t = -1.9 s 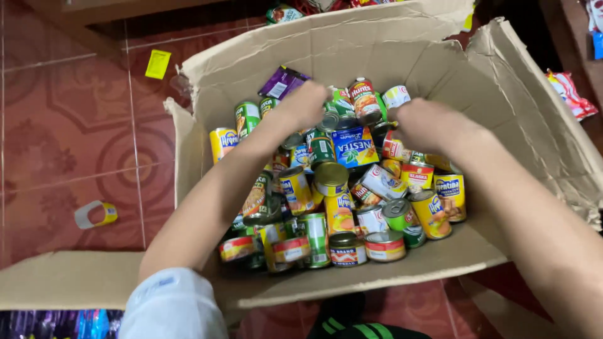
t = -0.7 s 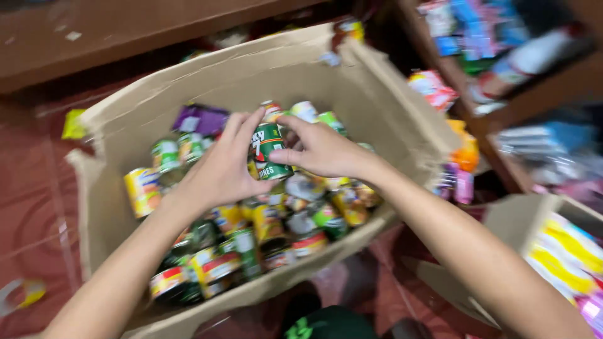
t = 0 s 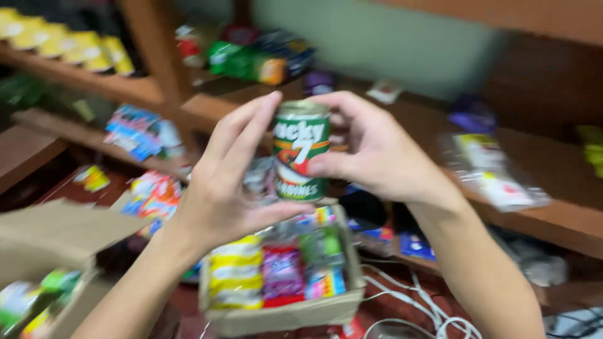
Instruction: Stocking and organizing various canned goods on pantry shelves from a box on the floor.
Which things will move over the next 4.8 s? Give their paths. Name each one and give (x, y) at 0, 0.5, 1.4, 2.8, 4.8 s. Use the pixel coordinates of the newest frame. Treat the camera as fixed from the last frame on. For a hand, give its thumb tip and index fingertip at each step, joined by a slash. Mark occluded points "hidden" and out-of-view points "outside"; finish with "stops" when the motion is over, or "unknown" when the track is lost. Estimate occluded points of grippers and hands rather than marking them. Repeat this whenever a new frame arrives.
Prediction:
dark green Lucky 7 sardines can: (301, 151) outside outside outside hidden
left hand: (310, 208)/(268, 93) (547, 9)/outside outside outside unknown
right hand: (309, 171)/(300, 111) outside outside outside (130, 143)/(119, 131)

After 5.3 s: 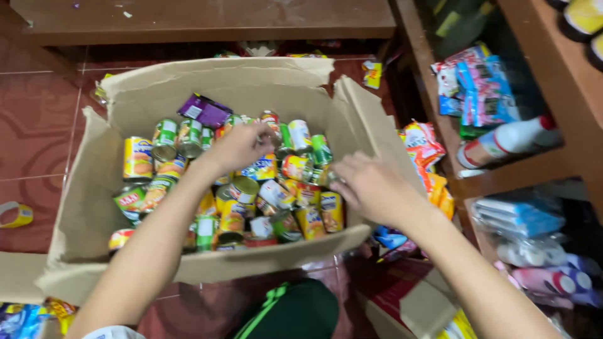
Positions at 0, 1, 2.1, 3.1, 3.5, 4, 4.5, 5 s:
light green 555 sardines can: hidden hidden (254, 131) (259, 131) (304, 109) outside hidden hidden
purple packet: (204, 111) (204, 111) (232, 111) (244, 121) stops
left hand: (272, 147)/(273, 136) (240, 149)/(231, 142) (244, 165)/(228, 129) (264, 137)/(265, 120) (300, 138)/(299, 97) (577, 222)/outside unknown
right hand: (336, 188)/(338, 174) (291, 165)/(290, 162) (281, 143)/(274, 129) (267, 145)/(267, 144) (313, 104)/(307, 107) outside unknown

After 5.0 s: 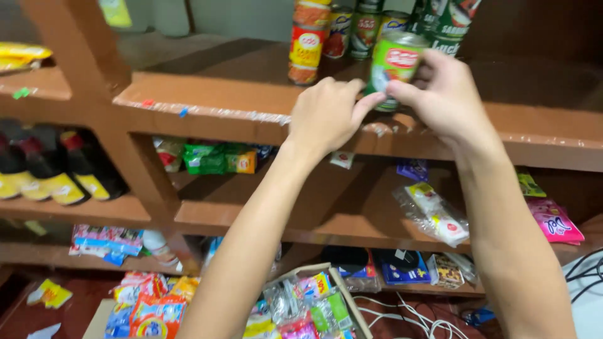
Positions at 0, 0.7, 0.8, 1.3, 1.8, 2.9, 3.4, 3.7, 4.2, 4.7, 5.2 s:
light green 555 sardines can: (395, 72) (374, 55) (373, 55) (376, 56) (375, 51) (352, 45) stops
left hand: (382, 101)/(362, 86) (360, 85)/(359, 79) (359, 83)/(355, 79) (359, 84)/(358, 80) (359, 84)/(364, 70) (360, 85)/(355, 82) (154, 282)/(171, 247) outside outside outside outside
right hand: (387, 88)/(392, 64) (374, 70)/(388, 53) (377, 69)/(391, 55) (394, 65)/(385, 60) (391, 71)/(380, 58) (389, 84)/(376, 61) (332, 132)/(305, 117) (119, 323)/(92, 324) outside outside outside

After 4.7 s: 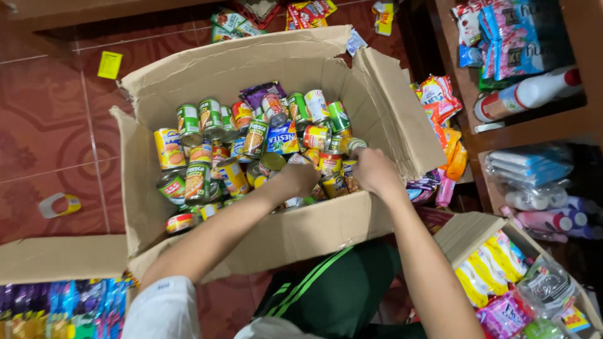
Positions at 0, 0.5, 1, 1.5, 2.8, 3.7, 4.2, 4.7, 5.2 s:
light green 555 sardines can: (338, 118) (335, 123) (332, 128) (329, 134) hidden hidden hidden hidden hidden
left hand: (306, 185)/(309, 181) (343, 128)/(346, 92) (348, 130)/(351, 107) (334, 139)/(332, 98) unknown
right hand: (360, 165)/(354, 157) (348, 178)/(339, 160) (339, 174)/(337, 158) (324, 161)/(342, 126) unknown

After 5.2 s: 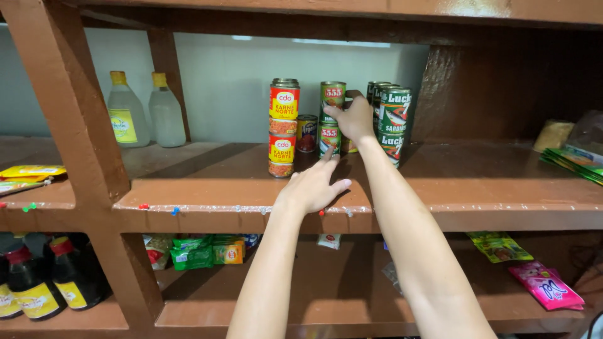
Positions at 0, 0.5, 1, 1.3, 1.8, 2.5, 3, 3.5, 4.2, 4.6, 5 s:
left hand: (349, 184)/(335, 153) (349, 182)/(335, 148) (347, 181)/(336, 150) (348, 179)/(339, 149) (346, 179)/(337, 148) (348, 181)/(337, 150) (347, 181)/(339, 150) (302, 215)/(308, 197) unknown
right hand: (326, 108)/(342, 96) (323, 119)/(340, 110) (326, 116)/(335, 111) (325, 117)/(335, 112) (329, 118)/(340, 114) (336, 124)/(349, 112) (335, 127)/(351, 112) (337, 144)/(346, 131) outside outside outside

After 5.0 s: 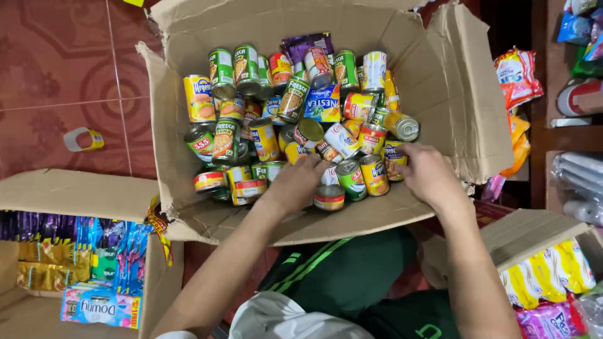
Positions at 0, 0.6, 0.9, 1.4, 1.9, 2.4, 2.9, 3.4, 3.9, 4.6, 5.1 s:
green Fresca tuna can: (294, 99) (294, 99) (294, 99) (296, 89) (312, 86) (432, 107) outside hidden hidden hidden hidden
left hand: (312, 182)/(325, 164) (319, 184)/(322, 179) (318, 183)/(323, 174) (299, 117)/(304, 102) (320, 101)/(301, 91) (411, 135)/(415, 74) outside unknown
right hand: (401, 167)/(401, 146) (362, 151)/(353, 140) (338, 143)/(332, 126) (335, 158)/(335, 133) (345, 132)/(346, 115) (406, 121)/(435, 100) outside unknown

